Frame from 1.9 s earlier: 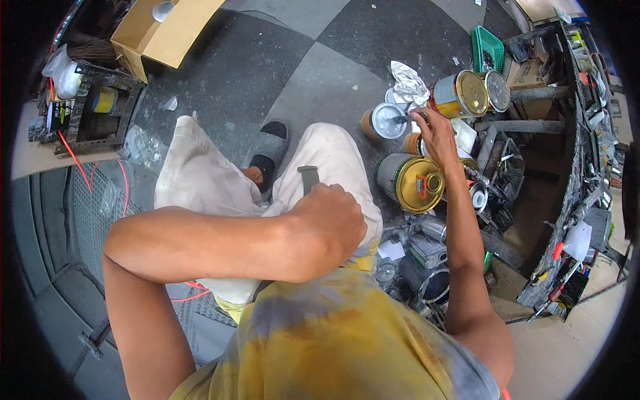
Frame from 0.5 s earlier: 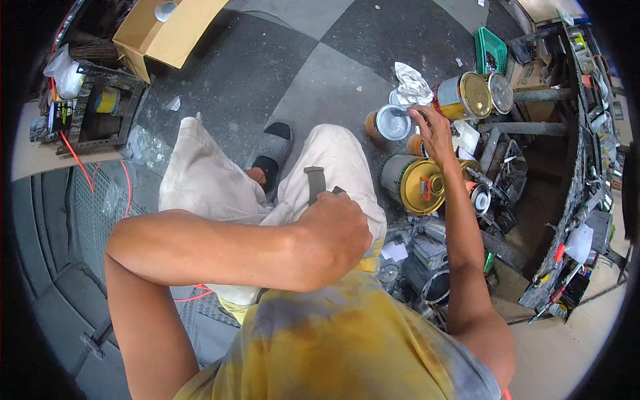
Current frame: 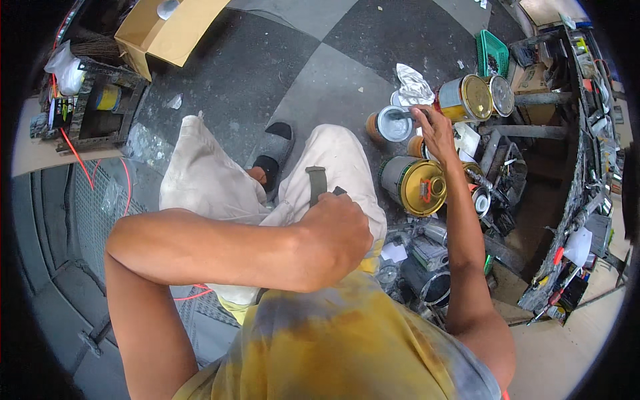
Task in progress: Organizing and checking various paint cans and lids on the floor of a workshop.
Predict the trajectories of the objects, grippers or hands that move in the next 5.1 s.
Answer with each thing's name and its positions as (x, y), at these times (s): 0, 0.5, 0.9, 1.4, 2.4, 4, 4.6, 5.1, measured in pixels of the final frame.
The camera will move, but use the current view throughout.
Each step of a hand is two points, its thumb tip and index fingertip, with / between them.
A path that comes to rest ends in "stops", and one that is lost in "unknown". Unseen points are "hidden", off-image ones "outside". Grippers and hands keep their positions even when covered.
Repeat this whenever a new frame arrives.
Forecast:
flat metal paint stirring stick: (406, 115) (412, 118) (413, 124) (426, 121) (415, 124) (415, 118) (405, 122) (415, 122)
left hand: (336, 247)/(337, 235) (335, 248)/(338, 236) (335, 249)/(337, 235) (335, 250)/(337, 237) (337, 248)/(339, 234) (336, 249)/(337, 235) (343, 252)/(344, 240) (357, 251)/(368, 233)
right hand: (416, 112)/(416, 111) (414, 118)/(414, 114) (413, 123)/(414, 118) (453, 118)/(449, 118) (416, 122)/(417, 119) (416, 119)/(419, 116) stops

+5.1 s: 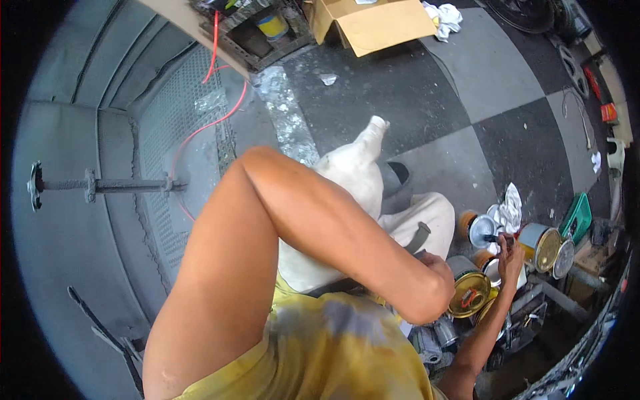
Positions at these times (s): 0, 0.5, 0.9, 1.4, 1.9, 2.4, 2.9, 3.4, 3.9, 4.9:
left hand: (403, 307)/(416, 299) (403, 302)/(416, 295) (403, 304)/(415, 298) (406, 306)/(409, 300) (401, 305)/(402, 295) (398, 301)/(399, 291) stops

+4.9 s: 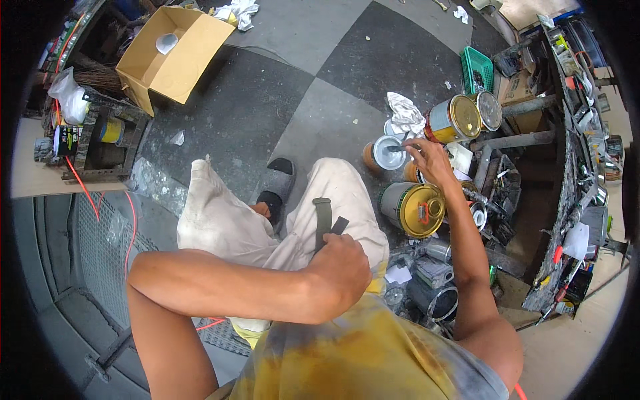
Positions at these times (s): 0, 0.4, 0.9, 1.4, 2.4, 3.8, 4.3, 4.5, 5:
flat metal paint stirring stick: (402, 148) (401, 151) (408, 147) (406, 143) (396, 150) (433, 145) (411, 147) (400, 154) (408, 142)
right hand: (410, 148)/(409, 144) (409, 147)/(406, 145) (413, 143)/(412, 141) (408, 144)/(407, 139) (409, 147)/(406, 146) (483, 137)/(475, 136) (423, 145)/(420, 142) (410, 149)/(409, 146) (412, 143)/(414, 141)

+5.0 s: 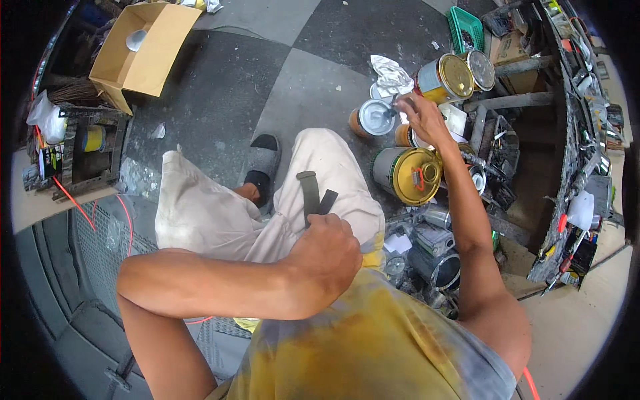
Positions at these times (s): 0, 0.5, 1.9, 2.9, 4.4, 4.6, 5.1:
flat metal paint stirring stick: (394, 106) (377, 88) hidden hidden hidden hidden hidden
left hand: (331, 258)/(330, 247) (325, 251)/(324, 240) (241, 239)/(251, 219) outside outside outside outside
right hand: (401, 107)/(403, 105) (413, 182)/(421, 180) (403, 278)/(389, 274) outside/(443, 11) (463, 4)/(459, 5) (479, 13)/(474, 12) (464, 11)/(465, 21)

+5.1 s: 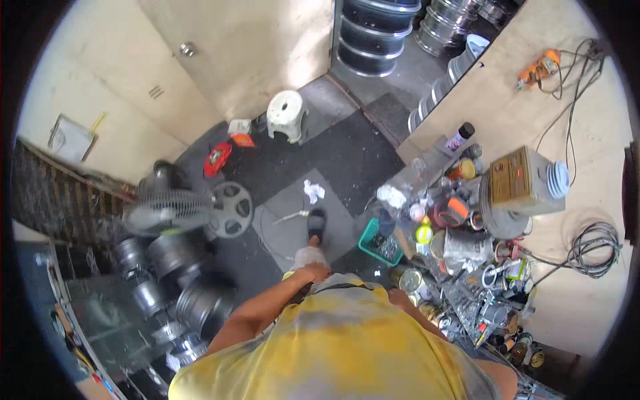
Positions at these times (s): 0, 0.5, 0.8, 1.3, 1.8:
left hand: (327, 282)/(327, 276) (340, 197)/(335, 201) (374, 107)/(368, 115) outside outside
right hand: (384, 299)/(388, 298) (387, 213)/(385, 214) (391, 174)/(390, 176) (404, 172)/(404, 173) (384, 163)/(385, 167)

